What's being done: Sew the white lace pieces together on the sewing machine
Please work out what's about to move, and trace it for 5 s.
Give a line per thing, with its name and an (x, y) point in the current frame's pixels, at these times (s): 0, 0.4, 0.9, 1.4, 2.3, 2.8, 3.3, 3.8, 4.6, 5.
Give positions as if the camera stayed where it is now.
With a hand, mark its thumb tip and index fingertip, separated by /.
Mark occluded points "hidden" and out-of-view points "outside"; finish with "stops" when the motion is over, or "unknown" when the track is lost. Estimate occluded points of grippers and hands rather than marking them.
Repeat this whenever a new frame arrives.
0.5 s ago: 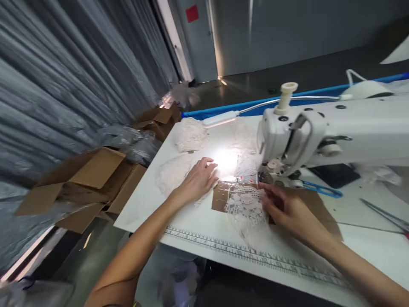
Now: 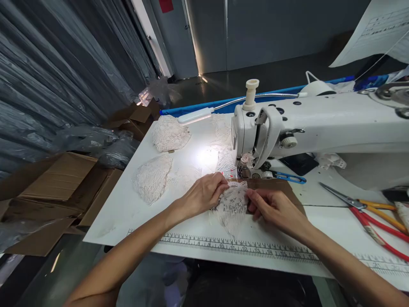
white lace piece: (233, 205) (224, 205) (222, 194) (229, 197) (225, 194) (226, 192) stops
left hand: (228, 188)/(227, 191) (221, 180)/(223, 179) (232, 159)/(232, 159) (231, 198)/(238, 191) (237, 195)/(243, 192) (234, 194)/(237, 196) (235, 194)/(238, 195) (236, 193)/(239, 194) (235, 194)/(237, 185) (235, 193)/(237, 184)
right hand: (247, 193)/(248, 209) (235, 198)/(234, 202) (240, 193)/(245, 195) (245, 190)/(245, 190) (243, 201)/(237, 200) (249, 188)/(241, 180) (247, 190)/(236, 183) (254, 194)/(240, 189) (251, 197)/(239, 196) (249, 199)/(237, 196)

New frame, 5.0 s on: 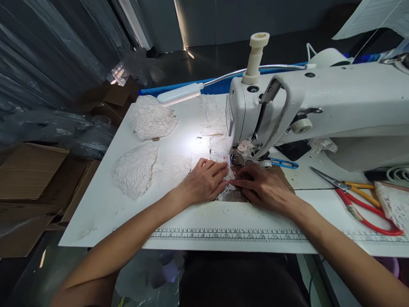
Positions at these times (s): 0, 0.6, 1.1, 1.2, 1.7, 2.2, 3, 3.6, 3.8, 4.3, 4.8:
white lace piece: (220, 179) (217, 172) (219, 172) (220, 173) (218, 170) (219, 169) (218, 168) (217, 167) (217, 166) (217, 165) (217, 160)
left hand: (228, 183)/(230, 172) (227, 176)/(230, 168) (228, 177)/(232, 170) (227, 176)/(233, 170) (228, 177)/(232, 169) (228, 176)/(233, 168) (229, 177)/(232, 169) (228, 176)/(232, 169) (227, 176)/(231, 169) (227, 171)/(230, 165) (229, 165)/(228, 157)
right hand: (242, 187)/(230, 185) (241, 183)/(229, 179) (247, 179)/(235, 174) (245, 179)/(236, 174) (242, 184)/(230, 178) (243, 183)/(229, 178) (246, 182)/(231, 177) (246, 184)/(231, 177) (246, 184)/(231, 176) (245, 180)/(231, 172) (250, 173)/(241, 164)

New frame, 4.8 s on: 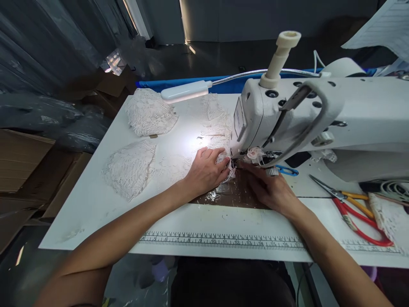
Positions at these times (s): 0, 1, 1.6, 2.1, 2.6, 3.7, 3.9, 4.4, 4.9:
white lace piece: (219, 162) (218, 161) (213, 157) (213, 154) (213, 153) (217, 165) stops
blue thread snips: (284, 171) (284, 167) (269, 178) (255, 171) (248, 168) (280, 170) (294, 174) stops
left hand: (230, 169)/(229, 160) (231, 179)/(229, 175) (229, 177)/(233, 173) (230, 169)/(226, 158) (229, 168)/(228, 155) (220, 166)/(220, 163) (226, 168)/(225, 167) (227, 168)/(227, 168) (228, 181)/(228, 180)
right hand: (252, 178)/(242, 168) (278, 169)/(267, 162) (268, 185)/(267, 188) (242, 171)/(245, 169) (235, 168)/(240, 167) (275, 172)/(272, 163) (263, 171)/(258, 170) (256, 173)/(250, 169) (256, 174)/(250, 174)

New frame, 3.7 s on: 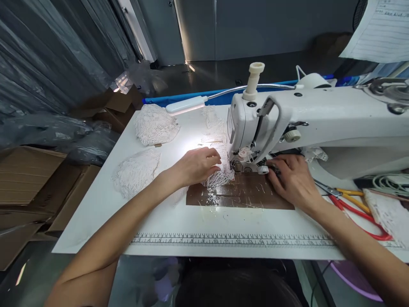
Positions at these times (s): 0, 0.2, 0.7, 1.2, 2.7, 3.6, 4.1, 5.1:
blue thread snips: (276, 171) (290, 175) stops
left hand: (219, 168)/(219, 166) (225, 170)/(224, 170) (226, 171)/(226, 171) (226, 181)/(227, 181) (231, 174)/(227, 174) (230, 175)/(228, 175) (229, 175)/(229, 175) (228, 183)/(229, 181)
right hand: (270, 172)/(268, 165) (259, 172)/(254, 171) (253, 174)/(248, 171) (253, 175)/(248, 176) (252, 177)/(246, 172) (249, 173)/(244, 171) (241, 182)/(232, 176) (249, 179)/(236, 170)

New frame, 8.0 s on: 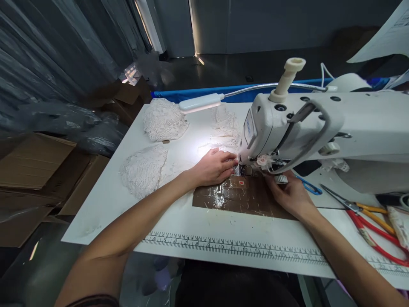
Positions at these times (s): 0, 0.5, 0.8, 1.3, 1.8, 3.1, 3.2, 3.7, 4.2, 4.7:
white lace piece: (182, 171) (182, 171) (180, 185) (209, 202) (225, 218) (224, 208) (224, 208) (221, 188) (222, 184) (224, 185)
right hand: (267, 180)/(264, 177) (262, 190)/(255, 179) (257, 199)/(251, 184) unknown

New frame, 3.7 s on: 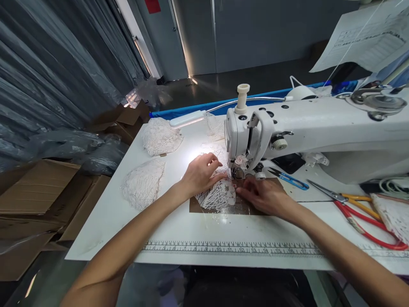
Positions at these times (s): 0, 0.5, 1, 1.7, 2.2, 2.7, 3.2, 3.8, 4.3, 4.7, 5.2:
left hand: (227, 179)/(220, 171) (227, 201)/(226, 201) (225, 197)/(226, 197) (226, 200)/(227, 201) (223, 195)/(224, 196) (226, 199)/(228, 200) (226, 199)/(227, 199) (226, 199)/(228, 200) (228, 202)/(227, 198) (228, 209)/(228, 191) (228, 207)/(227, 192)
right hand: (238, 190)/(243, 192) (240, 188)/(229, 179) (247, 192)/(234, 184) (243, 196)/(232, 185) (249, 205)/(233, 201) (246, 210)/(229, 206) (246, 210)/(229, 206) (247, 209)/(230, 205) (245, 206)/(230, 199) stops

